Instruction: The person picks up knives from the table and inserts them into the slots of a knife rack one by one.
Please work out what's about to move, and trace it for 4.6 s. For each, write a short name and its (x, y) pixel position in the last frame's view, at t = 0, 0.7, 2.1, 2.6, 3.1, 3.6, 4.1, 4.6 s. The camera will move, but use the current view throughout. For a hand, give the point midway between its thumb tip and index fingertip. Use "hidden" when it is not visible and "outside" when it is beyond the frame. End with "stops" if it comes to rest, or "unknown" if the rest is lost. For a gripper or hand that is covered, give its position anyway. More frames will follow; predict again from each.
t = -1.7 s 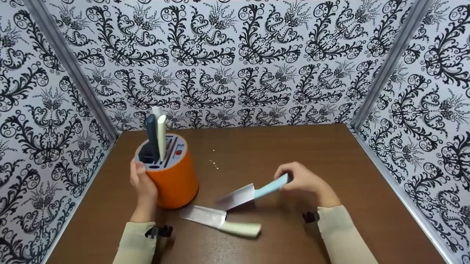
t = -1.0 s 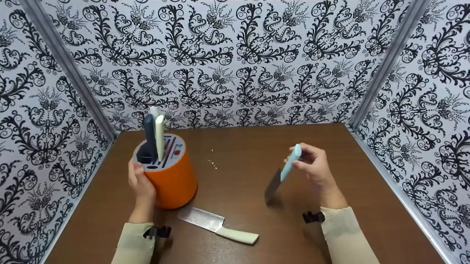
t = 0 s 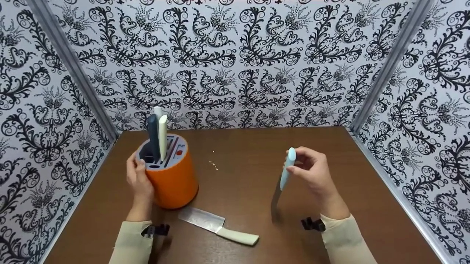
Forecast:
knife with light blue handle: (282, 185) (274, 188) (265, 191) (262, 192) (262, 192) (262, 192) (262, 191) (250, 185)
left hand: (140, 159) (151, 161) (270, 190) (268, 189) (268, 189) (269, 189) (270, 188) (256, 179)
right hand: (288, 164) (280, 169) (268, 181) (266, 181) (265, 182) (265, 181) (266, 181) (271, 170)

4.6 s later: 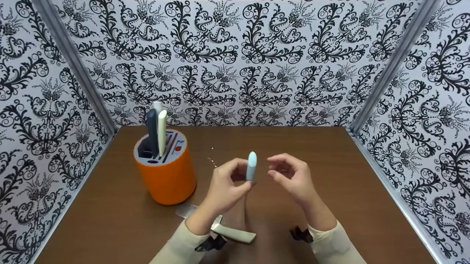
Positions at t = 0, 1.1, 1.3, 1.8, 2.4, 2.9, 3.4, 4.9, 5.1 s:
knife with light blue handle: (248, 183) (169, 163) (159, 164) (152, 163) (144, 152) (126, 145) (147, 137) (171, 127) (170, 126)
left hand: (255, 177) (165, 151) (155, 151) (147, 149) (131, 144) (112, 141) (139, 137) (173, 120) (173, 121)
right hand: (270, 168) (204, 166) (195, 170) (184, 166) stops

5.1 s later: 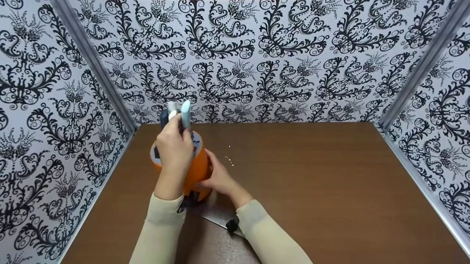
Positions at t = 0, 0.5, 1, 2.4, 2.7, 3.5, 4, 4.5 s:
cleaver with cream handle: (223, 221) (223, 221) (223, 221) (223, 221) (223, 221) (223, 221) (233, 228) (238, 230)
left hand: (188, 122) (184, 124) (182, 125) (189, 142) (201, 149) (219, 159) (219, 157) (225, 159)
right hand: (199, 168) (198, 168) (196, 169) (197, 169) (202, 168) (243, 204) (255, 244) (268, 241)

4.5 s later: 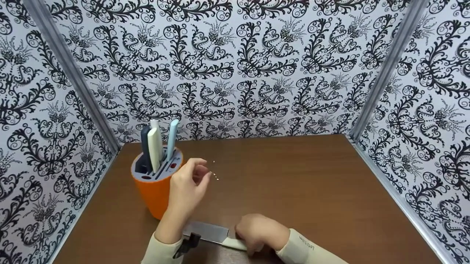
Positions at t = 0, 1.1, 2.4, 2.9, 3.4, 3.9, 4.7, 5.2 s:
cleaver with cream handle: (223, 239) (240, 202) (261, 197) (255, 201) (250, 204) (250, 204) (224, 191) (169, 171)
left hand: (209, 170) (223, 177) (250, 198) (256, 202) (258, 204) (258, 204) (226, 186) (164, 166)
right hand: (253, 251) (255, 192) (262, 178) (255, 187) (253, 190) (252, 191) (257, 169) (229, 167)

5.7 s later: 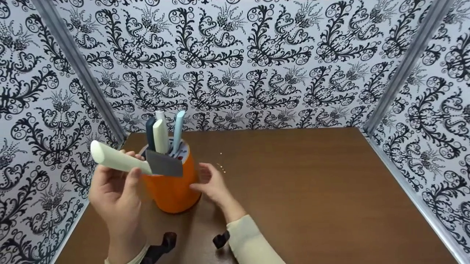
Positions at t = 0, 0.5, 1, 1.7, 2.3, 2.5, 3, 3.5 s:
cleaver with cream handle: (145, 166) (123, 161) (124, 160) (143, 154) (159, 152) (160, 152) stops
left hand: (134, 160) (106, 158) (105, 155) (136, 148) (159, 147) (160, 148) (163, 149) unknown
right hand: (197, 178) (185, 178) stops

